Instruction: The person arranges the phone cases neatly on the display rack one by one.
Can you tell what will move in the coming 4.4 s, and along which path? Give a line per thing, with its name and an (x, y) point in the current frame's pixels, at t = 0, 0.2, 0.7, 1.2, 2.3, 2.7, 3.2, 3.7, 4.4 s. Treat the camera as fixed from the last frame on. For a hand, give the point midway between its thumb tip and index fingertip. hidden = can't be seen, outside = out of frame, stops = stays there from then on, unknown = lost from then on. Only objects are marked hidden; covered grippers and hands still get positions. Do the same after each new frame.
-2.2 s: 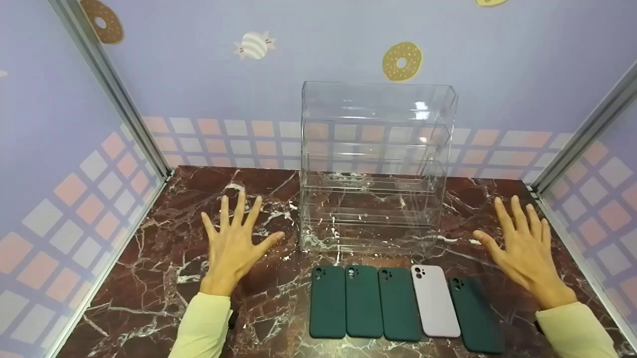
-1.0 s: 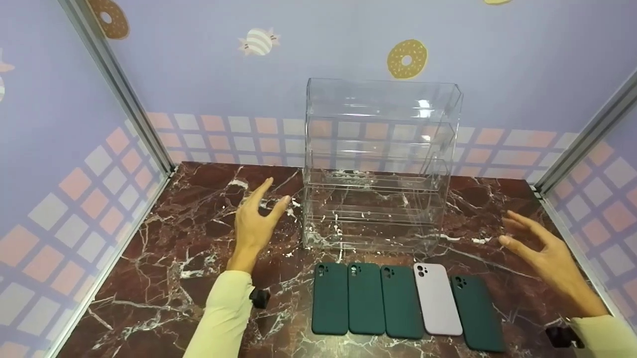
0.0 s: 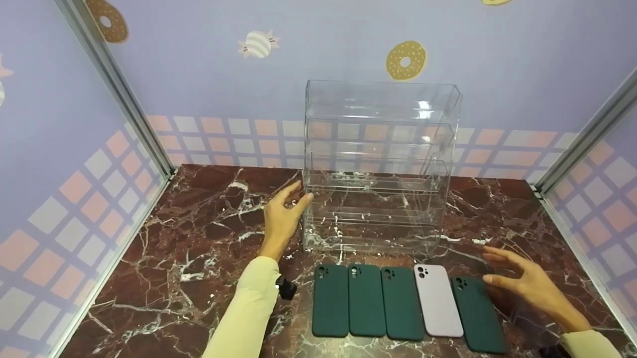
dark green phone case: (479, 314) (479, 314) (479, 314) (479, 314) (482, 303) (475, 277) (457, 231) (444, 192) (429, 134)
right hand: (480, 258) (478, 261) (474, 273) (474, 282) (487, 265) (487, 242) (477, 201) (466, 164) (450, 103)

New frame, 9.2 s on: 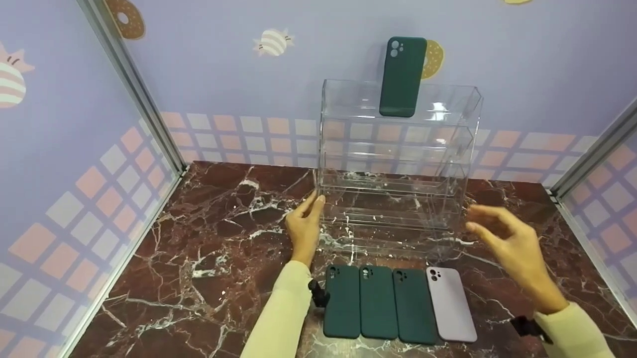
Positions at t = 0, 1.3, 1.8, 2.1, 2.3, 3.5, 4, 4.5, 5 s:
pale lilac phone case: (451, 303) (451, 303) (451, 305) (452, 307) (453, 307) (460, 273) (451, 228) (442, 189) (434, 150)
right hand: (466, 215) (449, 268) (446, 277) (449, 279) (451, 280) (474, 242) (472, 204) (464, 163) (455, 123)

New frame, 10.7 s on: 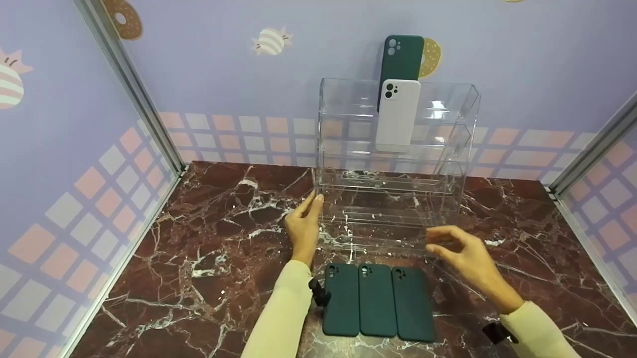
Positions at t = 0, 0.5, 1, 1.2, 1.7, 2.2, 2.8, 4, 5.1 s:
dark green phone case: (413, 303) (413, 303) (413, 303) (413, 303) (413, 303) (414, 305) (416, 304) (421, 246) (413, 174)
right hand: (423, 236) (419, 258) (417, 269) (416, 273) (414, 275) (415, 276) (420, 270) (437, 218) (433, 148)

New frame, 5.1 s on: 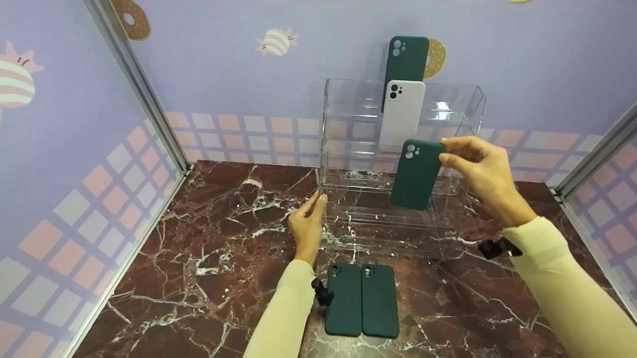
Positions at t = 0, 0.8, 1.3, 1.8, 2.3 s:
dark green phone case: (417, 175) (415, 163) (419, 157) (414, 151) (415, 148)
right hand: (437, 149) (433, 134) (438, 128) (432, 124) (433, 120)

